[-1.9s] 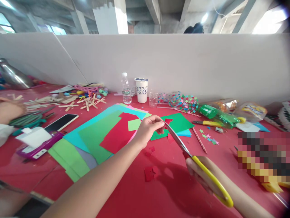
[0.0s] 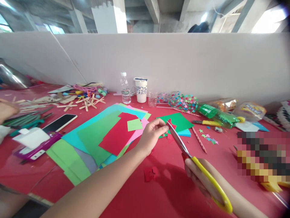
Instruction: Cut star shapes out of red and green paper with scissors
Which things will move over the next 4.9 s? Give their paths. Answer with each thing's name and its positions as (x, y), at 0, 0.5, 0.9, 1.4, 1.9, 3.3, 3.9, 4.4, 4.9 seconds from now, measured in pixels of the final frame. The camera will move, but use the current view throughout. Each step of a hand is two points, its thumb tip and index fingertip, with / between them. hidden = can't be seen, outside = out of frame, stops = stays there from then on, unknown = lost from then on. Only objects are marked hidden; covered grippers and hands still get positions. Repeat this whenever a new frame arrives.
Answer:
yellow-handled scissors: (189, 156) (188, 157) (189, 156) (189, 156) (201, 144) (197, 144) (186, 146) (187, 145) (192, 145)
small red paper piece: (169, 123) (172, 126) (175, 126) (175, 126) (184, 145) (156, 165) (157, 169) stops
small red paper piece: (170, 137) (170, 137) (170, 137) (170, 137) (170, 137) (170, 137) (170, 137) (171, 143) (186, 149)
left hand: (168, 127)/(168, 130) (169, 127)/(166, 131) (168, 127)/(168, 130) (169, 128)/(168, 129) (178, 141)/(176, 144) (159, 153)/(162, 158) (169, 144)/(171, 145) (169, 145)/(171, 144) (188, 151)/(184, 148)
right hand: (185, 157)/(191, 177) (182, 157)/(190, 177) (181, 158)/(191, 176) (180, 159)/(191, 176) (188, 149)/(195, 160) (189, 147)/(194, 154) (186, 154)/(193, 159) (188, 152)/(196, 157) (188, 150)/(193, 155)

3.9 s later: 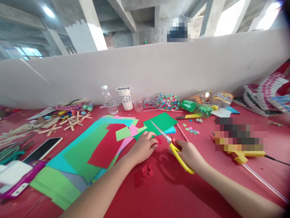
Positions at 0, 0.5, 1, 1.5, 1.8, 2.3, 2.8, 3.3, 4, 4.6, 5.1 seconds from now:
yellow-handled scissors: (170, 143) (171, 142) (174, 142) (179, 139) (175, 145) (170, 151) stops
small red paper piece: (155, 140) (157, 143) (167, 147) (164, 149) (151, 130) (145, 127) stops
left hand: (156, 145)/(159, 145) (157, 146)/(158, 145) (170, 148)/(167, 146) (169, 150)/(167, 156) (153, 134)/(154, 141) (146, 130)/(147, 137) (148, 132)/(148, 140) (148, 132)/(148, 140) (148, 132)/(148, 140) (147, 132)/(149, 140) (144, 129)/(145, 135)
right hand: (171, 150)/(178, 154) (173, 148)/(180, 151) (171, 147)/(176, 150) (170, 144)/(177, 154) (166, 151)/(176, 157) (163, 158)/(176, 165) (163, 159)/(176, 169) (164, 156)/(172, 168) stops

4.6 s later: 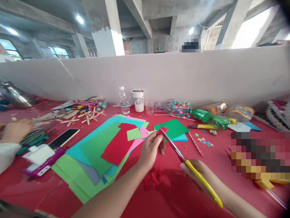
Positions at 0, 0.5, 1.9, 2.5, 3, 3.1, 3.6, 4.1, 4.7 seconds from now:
left hand: (163, 136)/(163, 144) (159, 132)/(159, 138) (160, 134)/(159, 140) (163, 136)/(164, 144) (164, 136)/(164, 145) (164, 136)/(164, 145) (165, 136)/(165, 145) (164, 135)/(165, 144) (162, 134)/(163, 137)
right hand: (176, 163)/(187, 177) (177, 163)/(188, 177) (179, 163)/(187, 178) (182, 162)/(185, 178) (179, 163)/(182, 180) (179, 163)/(182, 181) (177, 164)/(183, 182) (177, 162)/(184, 181) (175, 164)/(183, 179)

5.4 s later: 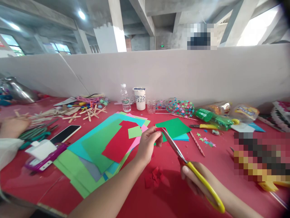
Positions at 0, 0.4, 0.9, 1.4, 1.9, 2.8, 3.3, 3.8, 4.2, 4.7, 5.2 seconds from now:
left hand: (160, 132)/(160, 140) (160, 133)/(159, 140) (161, 133)/(160, 140) (161, 133)/(160, 140) (161, 133)/(160, 139) (161, 130)/(160, 136) (163, 133)/(162, 139) (163, 133)/(163, 140) (163, 133)/(163, 139) (159, 129)/(159, 134) (160, 130)/(160, 134)
right hand: (182, 166)/(186, 181) (183, 168)/(189, 185) (181, 165)/(185, 182) (180, 164)/(188, 182) (178, 163)/(189, 181) (182, 161)/(187, 180) (182, 163)/(185, 181) (179, 162)/(186, 181) (178, 162)/(187, 181) stops

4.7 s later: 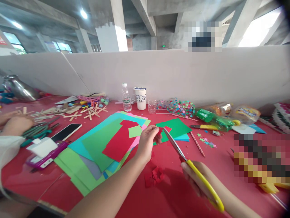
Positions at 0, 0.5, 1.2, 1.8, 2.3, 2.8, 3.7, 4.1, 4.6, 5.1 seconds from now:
left hand: (160, 129)/(160, 134) (160, 129)/(161, 133) (162, 130)/(160, 136) (162, 131)/(162, 136) (163, 131)/(163, 136) (162, 131)/(162, 136) (161, 131)/(160, 136) (162, 131)/(161, 136) (164, 132)/(163, 139) (164, 133)/(162, 140)

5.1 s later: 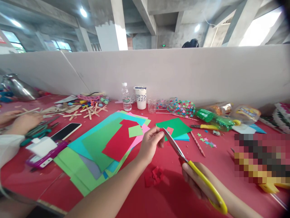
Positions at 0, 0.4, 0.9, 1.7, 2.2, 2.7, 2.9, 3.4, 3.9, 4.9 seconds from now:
small red paper piece: (168, 131) (168, 131) (167, 130) (160, 127) (161, 129) (162, 129) stops
left hand: (164, 132)/(163, 140) (164, 132)/(162, 140) (162, 131)/(162, 137) (160, 128)/(161, 131) (162, 130)/(162, 134) stops

